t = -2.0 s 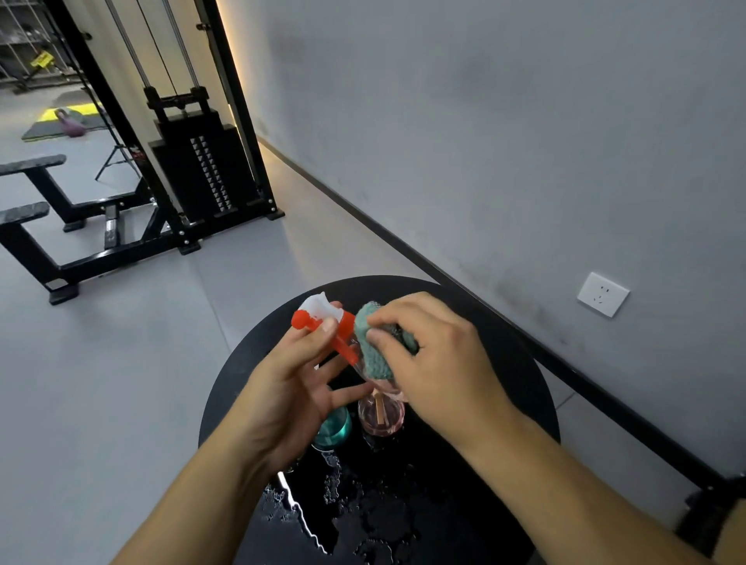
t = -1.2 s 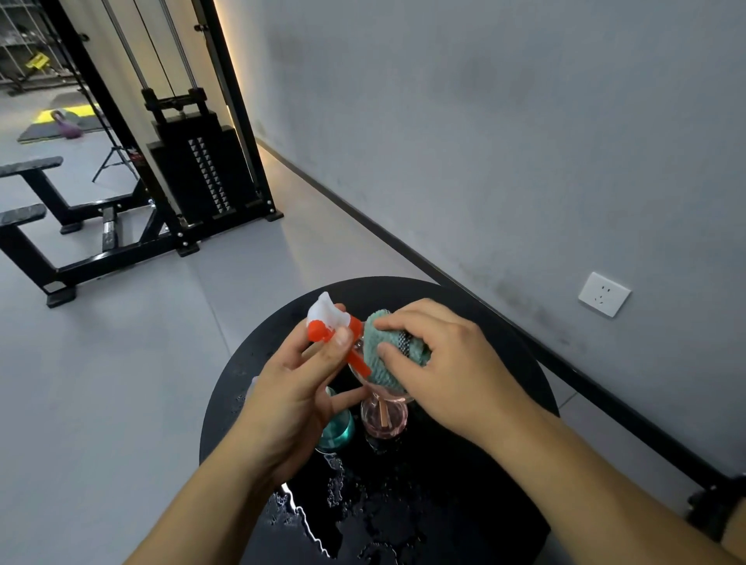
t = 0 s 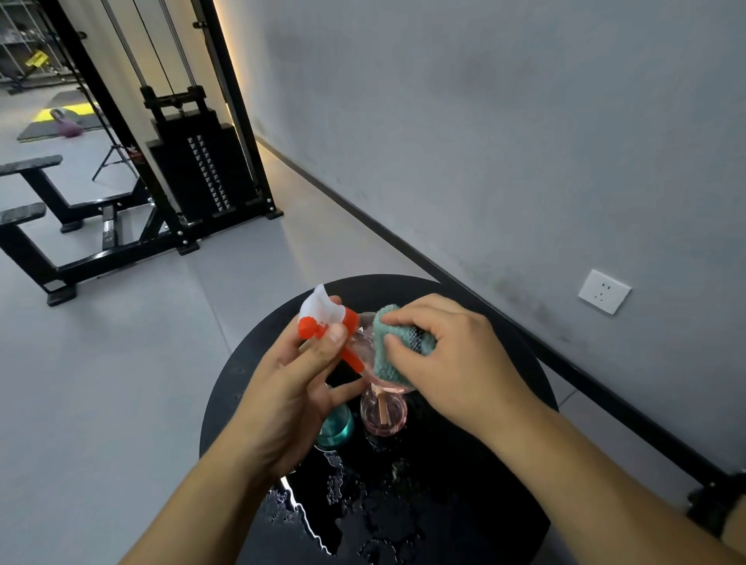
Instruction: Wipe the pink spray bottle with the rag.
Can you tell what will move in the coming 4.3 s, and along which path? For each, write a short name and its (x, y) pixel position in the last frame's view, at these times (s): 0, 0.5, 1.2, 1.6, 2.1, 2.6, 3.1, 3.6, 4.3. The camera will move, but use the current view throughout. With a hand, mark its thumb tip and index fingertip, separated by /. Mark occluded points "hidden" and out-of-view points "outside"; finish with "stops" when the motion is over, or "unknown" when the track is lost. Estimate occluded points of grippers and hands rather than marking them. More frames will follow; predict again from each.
pink spray bottle with red trigger: (362, 341) (360, 341) (360, 330) stops
green rag: (399, 344) (393, 345) (420, 341) (425, 339) (420, 341) (418, 334) (416, 335) (417, 336) (410, 341)
left hand: (345, 333)/(358, 309) (354, 341)/(364, 311) (317, 306)/(334, 300) (312, 303)/(335, 306) (321, 314)/(340, 306) (313, 300)/(337, 310) (308, 299)/(340, 312) (300, 312)/(321, 302) (297, 316)/(328, 309)
right hand: (394, 334)/(383, 318) (386, 338)/(377, 321) (413, 327)/(402, 314) (420, 328)/(408, 315) (413, 332)/(401, 320) (412, 327)/(400, 314) (413, 324)/(401, 313) (413, 328)/(400, 316) (406, 335)/(394, 322)

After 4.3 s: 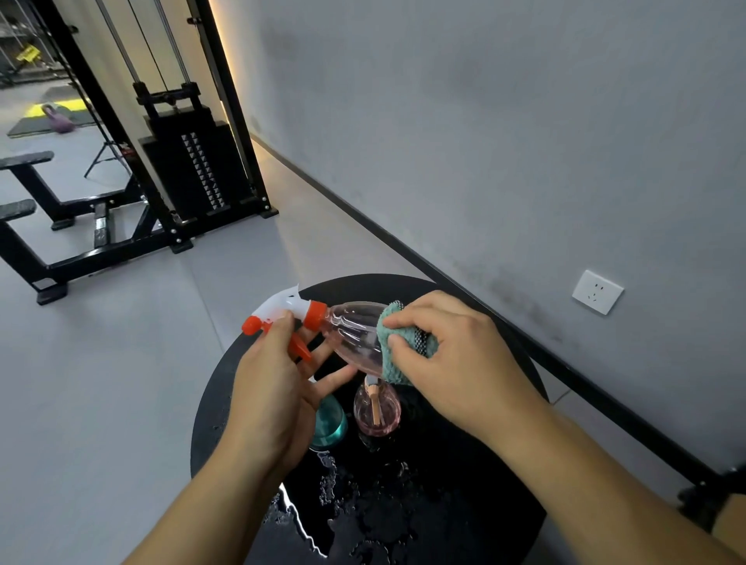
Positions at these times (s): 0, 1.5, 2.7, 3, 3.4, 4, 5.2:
pink spray bottle with red trigger: (350, 330) (371, 347) (344, 320) (345, 323) (339, 329) (347, 320) (377, 341)
green rag: (402, 341) (401, 340) (426, 354) (423, 349) (416, 355) (423, 347) (408, 338)
left hand: (288, 315)/(320, 309) (319, 316)/(343, 304) (256, 299)/(292, 288) (280, 285)/(305, 290) (303, 303)/(296, 302) (305, 297)/(302, 299) (368, 314)/(344, 295)
right hand: (398, 335)/(386, 322) (396, 330)/(381, 318) (420, 320)/(415, 313) (415, 318)/(415, 307) (410, 323)/(411, 312) (417, 319)/(419, 308) (398, 327)/(389, 313)

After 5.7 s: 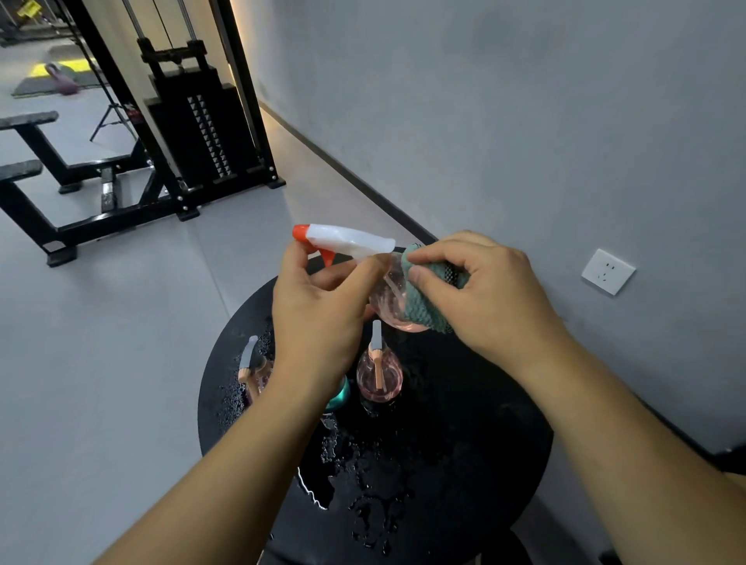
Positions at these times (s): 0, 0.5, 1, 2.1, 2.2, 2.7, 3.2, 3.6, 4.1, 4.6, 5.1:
pink spray bottle with red trigger: (390, 290) (388, 281) (392, 287) (378, 279) (379, 279) (372, 273) (356, 268) (354, 277) (364, 279) (405, 310) (421, 338)
green rag: (428, 289) (445, 297) (444, 296) (449, 296) (450, 296) (450, 302) (424, 316) (457, 296) (475, 289) (499, 273) (487, 279)
left hand: (386, 258)/(351, 237) (362, 250)/(342, 239) (360, 255)/(347, 249) (331, 245)/(323, 238) (332, 244)/(309, 233) (313, 245)/(321, 239) (360, 250)/(353, 240) (362, 277)/(358, 264) (349, 274)/(375, 275) (409, 347)/(386, 263) (432, 374)/(411, 308)
right hand: (416, 268)/(411, 256) (434, 273)/(429, 262) (435, 282)/(427, 269) (440, 272)/(433, 260) (440, 275)/(433, 261) (446, 268)/(443, 259) (425, 281)/(426, 268) (458, 257)/(459, 244) (478, 247)/(480, 237) (509, 232)/(511, 220) (484, 274)/(471, 249)

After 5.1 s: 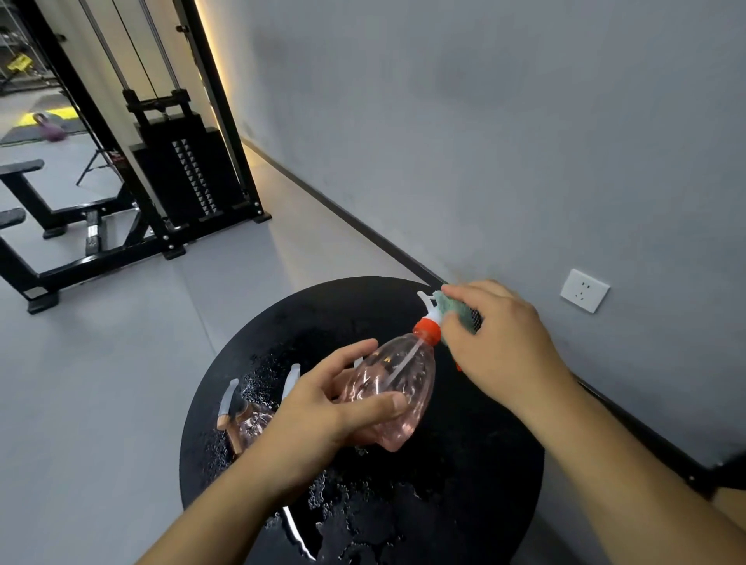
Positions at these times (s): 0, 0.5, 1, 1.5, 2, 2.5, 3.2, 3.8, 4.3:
pink spray bottle with red trigger: (394, 377) (387, 369) (390, 373) (387, 377) (381, 369) (371, 356) (377, 365) (378, 358) (373, 349)
green rag: (457, 313) (443, 308) (451, 312) (436, 310) (446, 313) (433, 325) (436, 304) (459, 306) (449, 315)
left hand: (405, 415)/(384, 346) (394, 404)/(374, 343) (400, 408)/(378, 341) (389, 410)/(375, 345) (378, 399)/(367, 339) (368, 385)/(354, 329) (388, 398)/(364, 333) (384, 397)/(363, 327) (377, 388)/(356, 324)
right hand: (453, 309)/(440, 285) (453, 309)/(439, 288) (454, 303)/(442, 283) (443, 306)/(428, 287) (450, 306)/(438, 288) (433, 323)/(417, 306) (441, 307)/(430, 288) (464, 296)/(454, 279) (449, 311)/(441, 295)

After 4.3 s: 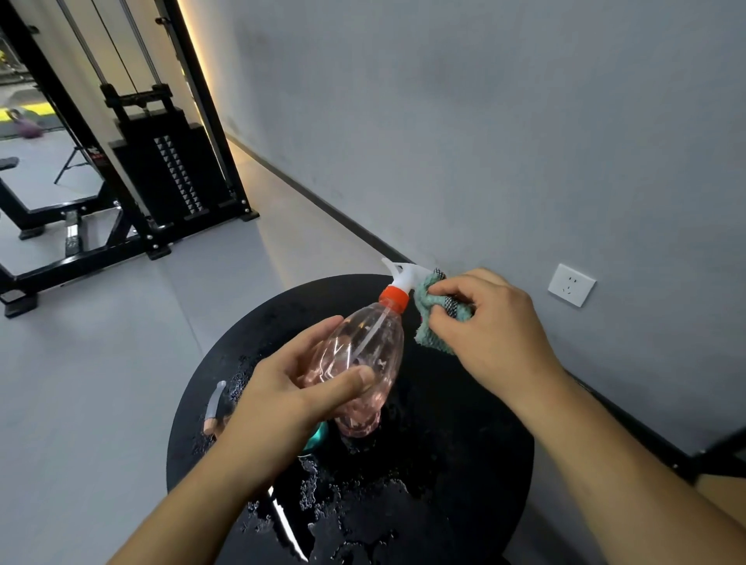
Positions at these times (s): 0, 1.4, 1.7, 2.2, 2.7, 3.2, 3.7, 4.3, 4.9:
pink spray bottle with red trigger: (361, 348) (343, 363) (323, 348) (328, 362) (322, 354) (327, 355) stops
green rag: (438, 312) (410, 332) (419, 319) (435, 306) (431, 307) (428, 314) (427, 315) (410, 325) (436, 317)
left hand: (365, 388)/(344, 323) (350, 433)/(337, 326) (337, 414)/(324, 316) (326, 414)/(337, 332) (317, 404)/(331, 325) (319, 404)/(331, 325) (325, 400)/(334, 322) (324, 399)/(334, 318) (325, 404)/(335, 328)
right hand: (438, 308)/(430, 292) (409, 322)/(402, 303) (421, 309)/(412, 291) (440, 294)/(422, 276) (433, 297)/(417, 279) (433, 300)/(419, 284) (429, 301)/(420, 283) (412, 315)/(402, 297) (439, 300)/(430, 284)

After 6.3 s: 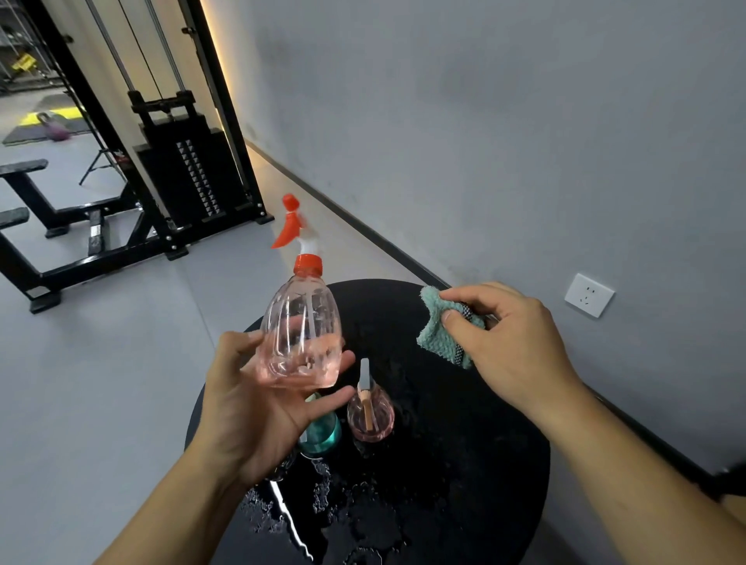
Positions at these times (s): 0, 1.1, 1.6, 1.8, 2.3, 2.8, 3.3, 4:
pink spray bottle with red trigger: (302, 320) (356, 352) (367, 364) (368, 375) (366, 372) (376, 386) (381, 401) (376, 388)
green rag: (446, 328) (460, 310) (437, 325) (436, 336) (447, 335) (450, 322) (425, 334) (434, 325)
left hand: (266, 335)/(321, 320) (313, 342)/(345, 330) (328, 355)/(354, 335) (339, 361)/(362, 342) (332, 359)/(354, 343) (351, 374)/(368, 349) (360, 380)/(376, 353) (352, 377)/(367, 344)
right hand: (448, 311)/(440, 296) (465, 293)/(461, 274) (443, 325)/(429, 306) (439, 334)/(426, 316) (449, 325)/(437, 309) (453, 320)/(439, 306) (431, 331)/(416, 315) (441, 324)/(427, 309)

